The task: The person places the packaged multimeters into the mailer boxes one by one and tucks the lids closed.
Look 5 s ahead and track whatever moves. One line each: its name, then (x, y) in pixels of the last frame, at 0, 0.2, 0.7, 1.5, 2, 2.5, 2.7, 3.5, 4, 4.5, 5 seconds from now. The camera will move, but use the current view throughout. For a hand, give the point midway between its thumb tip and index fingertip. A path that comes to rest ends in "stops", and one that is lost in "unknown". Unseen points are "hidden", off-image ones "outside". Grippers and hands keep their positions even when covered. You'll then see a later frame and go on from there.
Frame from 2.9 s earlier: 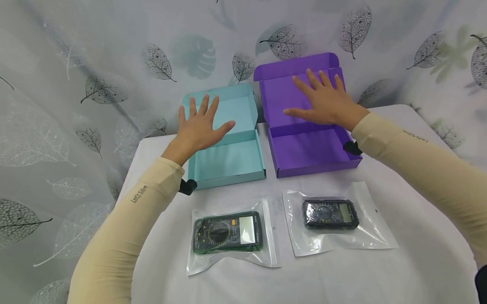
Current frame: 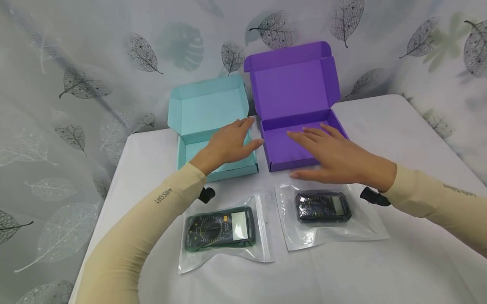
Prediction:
small black multimeter in a plastic bag: (324, 208) (324, 208) (324, 208) (324, 208) (323, 207) (323, 208) (324, 208) (323, 194) (320, 171) (312, 148) (303, 135)
left hand: (260, 129) (263, 133) (270, 141) (273, 149) (272, 147) (272, 149) (272, 150) (272, 153) (272, 152) stops
right hand: (293, 155) (296, 161) (301, 184) (309, 204) (311, 209) (313, 211) (313, 209) (314, 195) (312, 172) (302, 150) (296, 136)

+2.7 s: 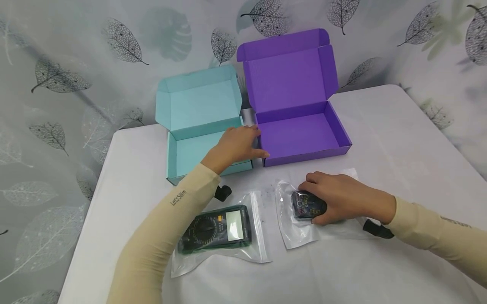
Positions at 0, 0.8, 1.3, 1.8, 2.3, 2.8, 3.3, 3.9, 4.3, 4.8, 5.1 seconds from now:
small black multimeter in a plastic bag: (321, 205) (321, 191) (318, 168) (309, 143) (300, 130) (297, 121) (297, 122) (296, 130) (295, 132) stops
right hand: (310, 207) (311, 193) (309, 169) (299, 145) (292, 131) (289, 120) (287, 120) (289, 128) (288, 132) (287, 135) (287, 136)

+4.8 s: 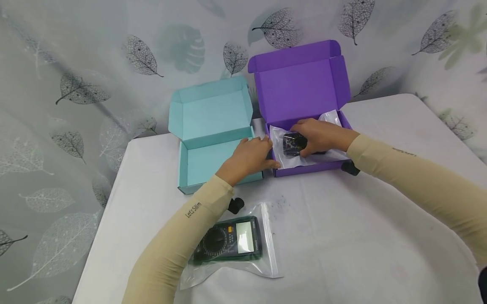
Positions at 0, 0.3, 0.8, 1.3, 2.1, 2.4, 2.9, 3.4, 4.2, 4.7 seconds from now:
purple mailer box: (303, 115) (303, 115) (303, 115) (303, 115) (303, 115) (304, 117) (306, 115) (310, 113) (315, 114) (320, 115)
right hand: (298, 144) (298, 145) (300, 145) (312, 118) (349, 78) (341, 87) (338, 79) (346, 63) (353, 57) (362, 58)

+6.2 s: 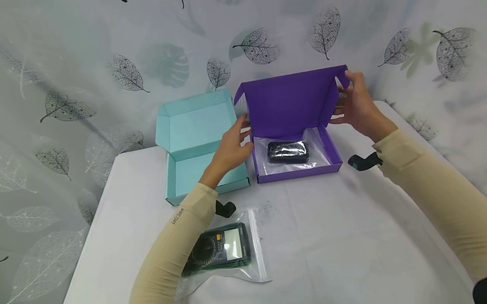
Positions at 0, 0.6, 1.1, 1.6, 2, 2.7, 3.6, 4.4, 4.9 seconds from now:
purple mailer box: (289, 128) (291, 131) (291, 134) (293, 137) (294, 138) (294, 140) (295, 144) stops
left hand: (251, 127) (251, 128) (252, 130) (252, 132) (253, 134) (246, 128) (250, 130) (251, 136) (251, 140)
right hand: (336, 78) (338, 86) (338, 92) (341, 101) (341, 103) (340, 110) (341, 116) (358, 113) (356, 114)

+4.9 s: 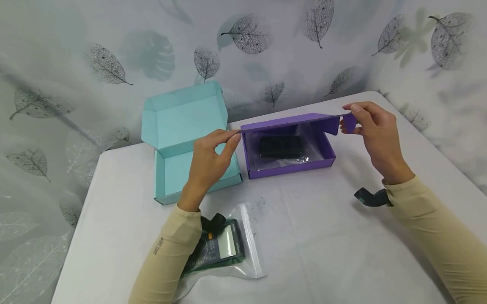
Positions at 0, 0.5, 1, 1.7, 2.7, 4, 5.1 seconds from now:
left hand: (241, 135) (245, 136) (244, 142) (245, 146) (247, 154) (244, 167) (248, 172)
right hand: (351, 107) (351, 111) (351, 118) (348, 122) (343, 128) (342, 141) (339, 147)

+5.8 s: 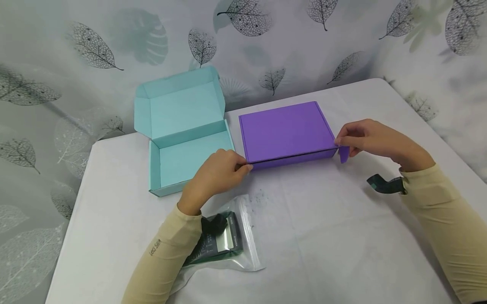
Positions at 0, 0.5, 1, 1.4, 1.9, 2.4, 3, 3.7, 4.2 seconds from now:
left hand: (245, 173) (250, 174) (252, 177) (254, 182) (255, 180) (255, 170) (256, 169) stops
right hand: (340, 143) (339, 146) (339, 149) (340, 150) (338, 157) (339, 159) (338, 160) (341, 158) (336, 149)

